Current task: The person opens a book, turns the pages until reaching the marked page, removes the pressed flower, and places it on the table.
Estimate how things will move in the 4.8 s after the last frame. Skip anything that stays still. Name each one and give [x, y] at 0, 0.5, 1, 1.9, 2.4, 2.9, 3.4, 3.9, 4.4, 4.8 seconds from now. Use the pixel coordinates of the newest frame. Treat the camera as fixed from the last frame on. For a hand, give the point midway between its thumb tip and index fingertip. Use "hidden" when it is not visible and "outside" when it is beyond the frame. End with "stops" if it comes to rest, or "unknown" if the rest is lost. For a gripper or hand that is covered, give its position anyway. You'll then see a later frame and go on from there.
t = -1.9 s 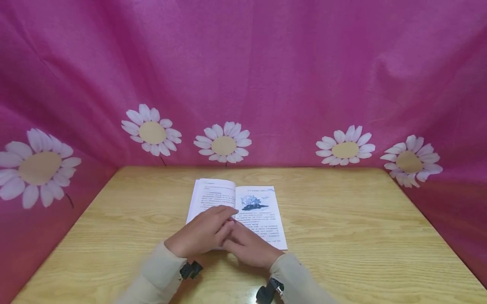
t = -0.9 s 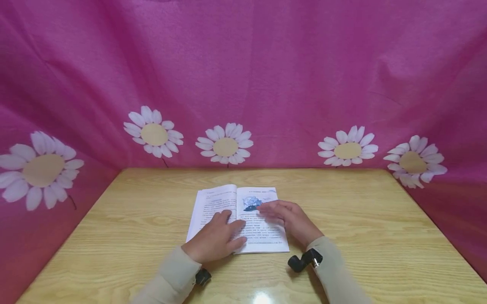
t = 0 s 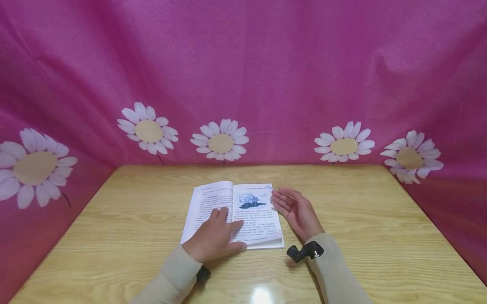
left hand: [248, 231] [242, 226] [244, 224] [218, 210] [214, 199] [236, 218] [241, 231] [246, 232] [246, 230] [244, 228]

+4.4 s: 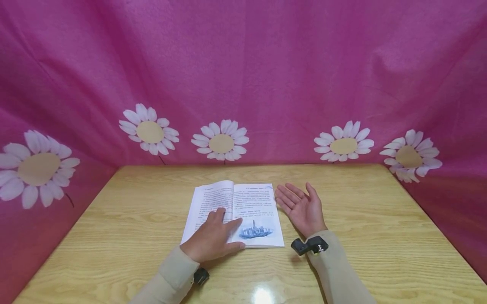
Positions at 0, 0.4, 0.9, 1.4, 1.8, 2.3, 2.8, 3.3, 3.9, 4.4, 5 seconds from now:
left hand: [246, 229] [245, 227] [244, 226] [241, 224] [232, 215] [213, 202] [199, 194] [206, 202] stops
right hand: [297, 182] [297, 183] [296, 185] [284, 184] [255, 193] [244, 201] [244, 201] [246, 200] [265, 191] [250, 201] [248, 211]

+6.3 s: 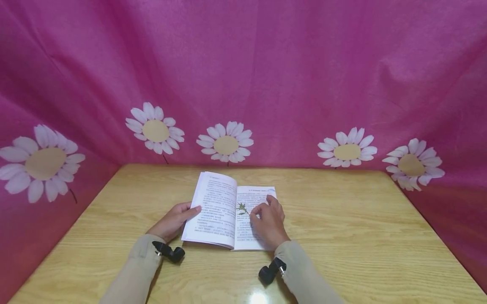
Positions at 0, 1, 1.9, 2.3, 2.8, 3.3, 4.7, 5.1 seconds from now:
pressed flower sprig: [243, 209] [244, 215] [244, 218] [248, 212] [286, 198] [311, 202] [306, 204] [307, 206]
right hand: [255, 213] [260, 216] [260, 218] [263, 214] [297, 204] [318, 208] [319, 208] [320, 201]

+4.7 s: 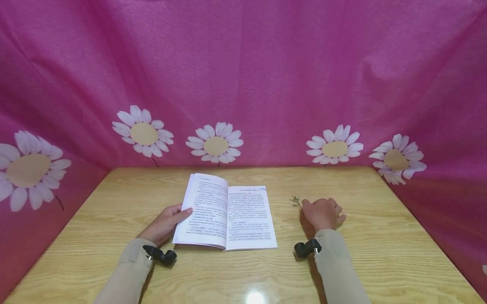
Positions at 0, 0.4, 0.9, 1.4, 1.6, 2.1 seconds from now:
red paperback book: [227, 216] [227, 215] [236, 215] [249, 215] stops
left hand: [201, 203] [201, 203] [224, 186] [260, 199] [265, 208] [270, 216]
right hand: [309, 205] [310, 198] [316, 194] stops

